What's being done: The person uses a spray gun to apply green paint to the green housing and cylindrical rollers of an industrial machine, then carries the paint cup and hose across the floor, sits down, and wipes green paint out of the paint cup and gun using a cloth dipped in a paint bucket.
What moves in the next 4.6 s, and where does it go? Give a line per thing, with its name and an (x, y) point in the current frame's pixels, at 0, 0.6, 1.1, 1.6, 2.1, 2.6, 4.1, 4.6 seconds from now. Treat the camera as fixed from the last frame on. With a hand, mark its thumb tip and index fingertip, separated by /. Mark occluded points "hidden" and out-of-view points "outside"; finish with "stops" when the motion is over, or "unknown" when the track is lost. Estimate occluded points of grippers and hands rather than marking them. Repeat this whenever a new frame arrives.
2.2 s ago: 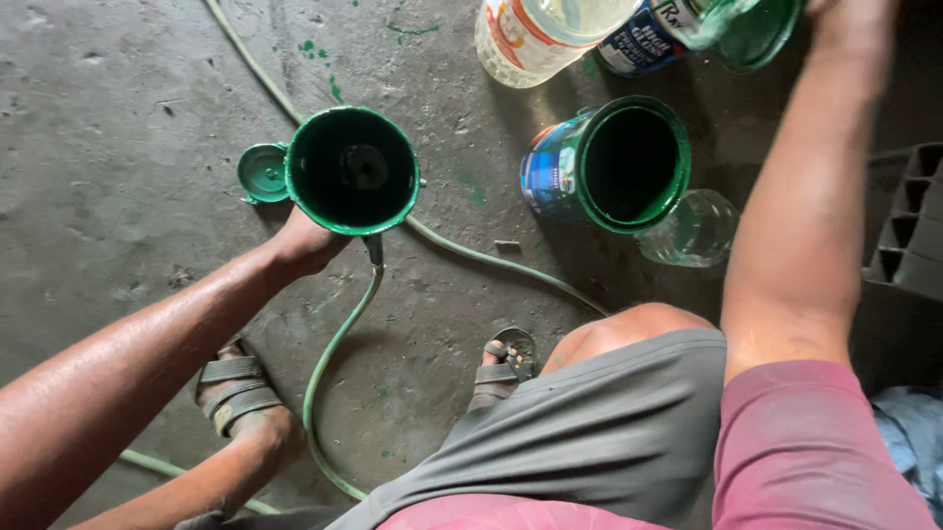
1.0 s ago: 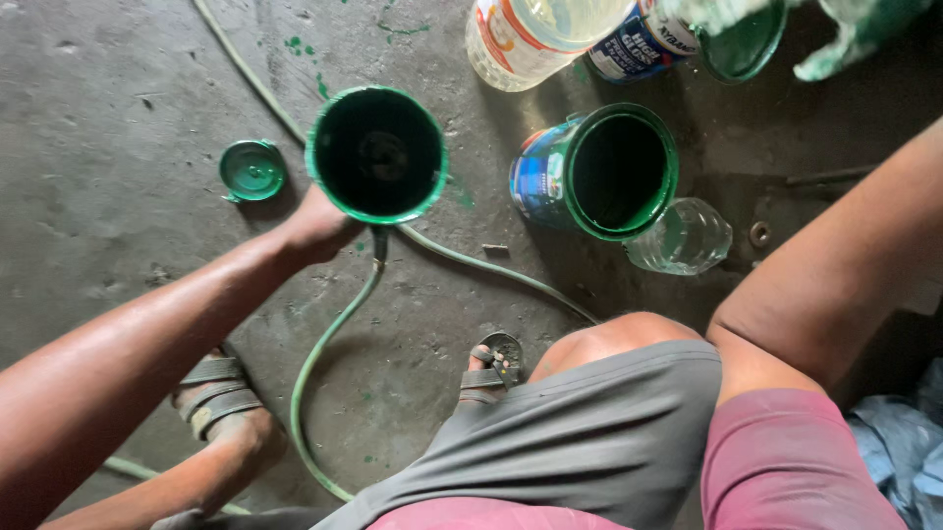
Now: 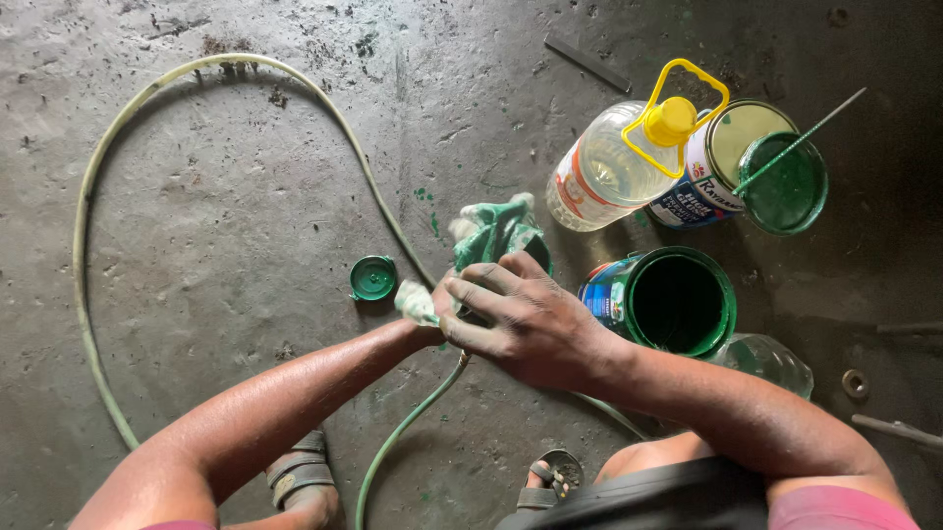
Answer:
spray gun with green paint cup: (508, 268) (524, 268) (518, 272) (514, 272) (506, 275) (514, 282) (483, 260) (482, 254)
green-stained straining cloth: (486, 240) (489, 236) (475, 243) (479, 236) (469, 247) (477, 249) (478, 230) (477, 220)
left hand: (509, 303)/(514, 288) (499, 283)/(498, 282) (491, 287)/(493, 267) (484, 273)/(489, 256) (485, 275)/(489, 254) (488, 276)/(494, 255) (485, 266)/(484, 256) (492, 261)/(493, 241)
right hand: (472, 337)/(443, 311) (600, 187)/(599, 167) (540, 245)/(527, 214) (518, 235)/(517, 221) (511, 247)/(500, 220) (517, 261)/(507, 233) (483, 308)/(493, 291) (475, 286)/(469, 274)

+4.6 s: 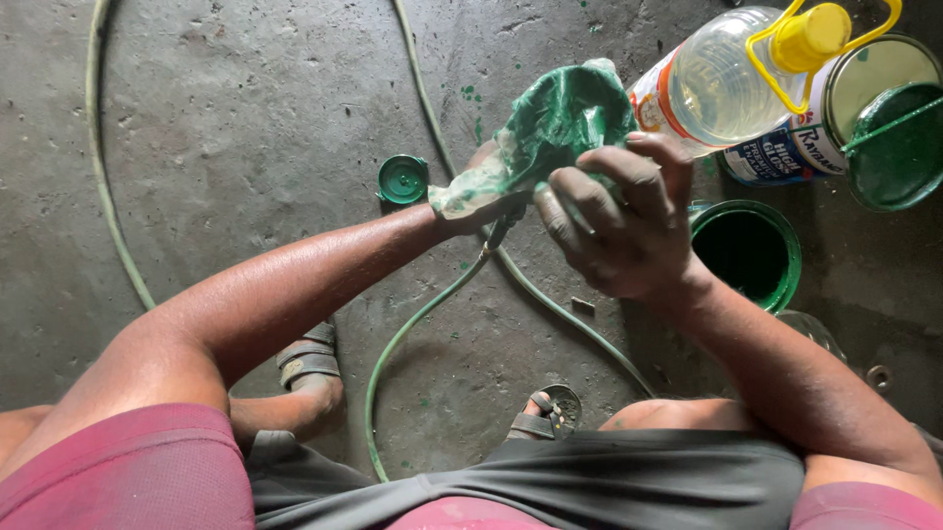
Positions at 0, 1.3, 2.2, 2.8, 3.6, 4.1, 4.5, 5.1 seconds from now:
spray gun with green paint cup: (542, 174) (480, 191) (543, 197) (602, 179) (572, 203) (564, 200) (598, 201) (603, 217)
green-stained straining cloth: (554, 130) (489, 166) (556, 167) (613, 155) (584, 189) (571, 180) (607, 186) (606, 209)
left hand: (553, 184)/(557, 162) (488, 212)/(496, 210) (527, 224)/(545, 196) (464, 247)/(442, 224) (553, 266)/(627, 112) (563, 239)/(576, 134) (582, 259)/(614, 133) (584, 276)/(631, 152)
right hand: (544, 207)/(541, 191) (841, 299)/(849, 296) (598, 248)/(621, 138) (622, 210)/(639, 118) (542, 235)/(548, 193) (666, 257)/(698, 172) (740, 263)/(743, 204) (671, 229)/(666, 220)

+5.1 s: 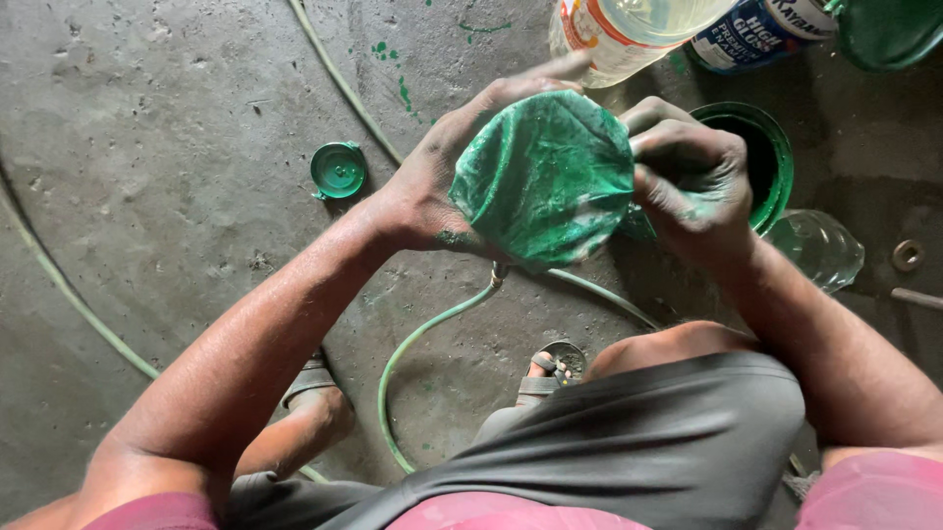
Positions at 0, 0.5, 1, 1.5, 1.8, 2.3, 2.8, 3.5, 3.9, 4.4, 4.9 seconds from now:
spray gun with green paint cup: (536, 191) (515, 179) (490, 165) (495, 191) (510, 200) (611, 208) (607, 243) (589, 251) (581, 253) (583, 252) (577, 246)
green-stained straining cloth: (542, 177) (523, 160) (488, 144) (500, 167) (521, 180) (640, 178) (639, 217) (615, 225) (606, 229) (607, 230) (601, 222)
open blue-labelled can of green paint: (725, 169) (725, 169) (699, 186) (692, 188) (752, 203) outside outside (804, 311) (795, 264) (780, 273) (744, 257)
left hand: (531, 263)/(551, 104) (522, 243)/(523, 92) (485, 234)/(477, 83) (506, 250)/(503, 114) (519, 259)/(524, 118) (615, 263)/(663, 101) (610, 300)/(658, 143) (597, 311)/(642, 151) (590, 310)/(636, 159) (590, 313)/(634, 158) (581, 306)/(626, 149)
right hand: (624, 182)/(619, 169) (740, 171)/(768, 163) (752, 227)/(723, 220) (701, 238)/(681, 220) (745, 261)/(716, 252) outside outside (903, 235)/(919, 224) (886, 234)/(903, 225) (877, 241)/(894, 241) (868, 232)/(894, 225)

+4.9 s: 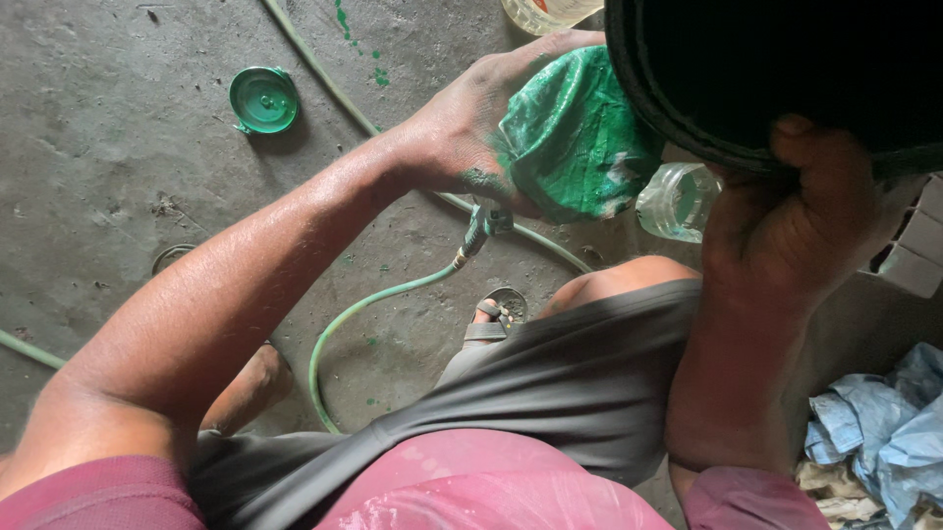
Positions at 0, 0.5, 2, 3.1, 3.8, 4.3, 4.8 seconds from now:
spray gun with green paint cup: (556, 159) (554, 158) (546, 159) (531, 159) stops
green-stained straining cloth: (579, 134) (580, 133) (571, 133) (555, 133) stops
open blue-labelled can of green paint: (778, 81) (785, 72) (778, 74) (757, 73) (755, 69) (754, 70) (747, 69)
left hand: (557, 219)/(606, 60) (561, 218)/(611, 58) (543, 219)/(606, 59) (539, 219)/(591, 63) (538, 215)/(590, 57) (533, 218)/(593, 59) (530, 217)/(583, 58)
right hand: (789, 144)/(811, 134) (800, 146)/(840, 126) (800, 156)/(834, 141) (796, 141)/(805, 140) (785, 145)/(811, 131) (797, 142)/(798, 159) (790, 146)/(801, 144)

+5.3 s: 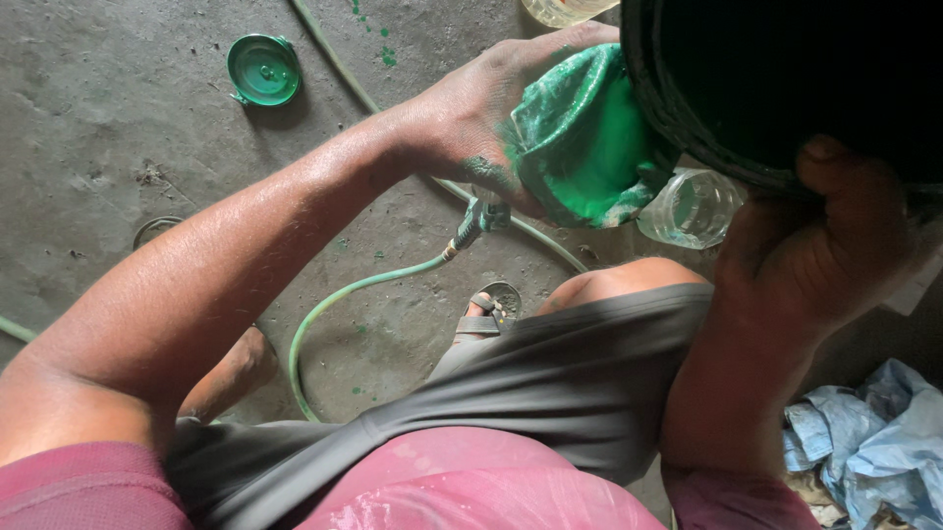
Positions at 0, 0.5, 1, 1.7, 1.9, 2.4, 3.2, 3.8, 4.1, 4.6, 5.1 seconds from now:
green-stained straining cloth: (586, 135) (581, 134) (578, 135) (573, 130) stops
open blue-labelled can of green paint: (788, 90) (785, 87) (783, 87) (778, 84) (775, 84) stops
right hand: (826, 166)/(830, 172) (814, 172)/(820, 170) (818, 166)/(831, 176) (815, 158)/(818, 176) (814, 160)/(818, 172) (814, 155)/(813, 174) (815, 157)/(816, 170) (812, 160)/(826, 170) (805, 160)/(798, 176) (809, 156)/(809, 167) (810, 157)/(808, 167)

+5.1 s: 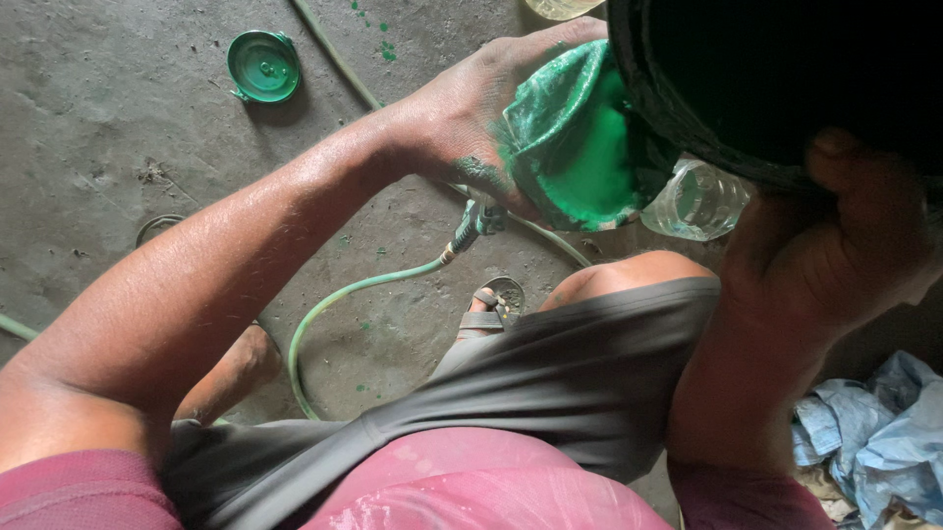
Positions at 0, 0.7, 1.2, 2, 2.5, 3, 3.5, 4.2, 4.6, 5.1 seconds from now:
right hand: (822, 158)/(820, 168) (823, 156)/(816, 173) (824, 162)/(822, 181) (829, 164)/(834, 182) (813, 162)/(806, 171) (810, 166)/(799, 171) (817, 162)/(803, 173) (814, 166)/(802, 180) (822, 162)/(802, 182) (821, 173)/(816, 189)

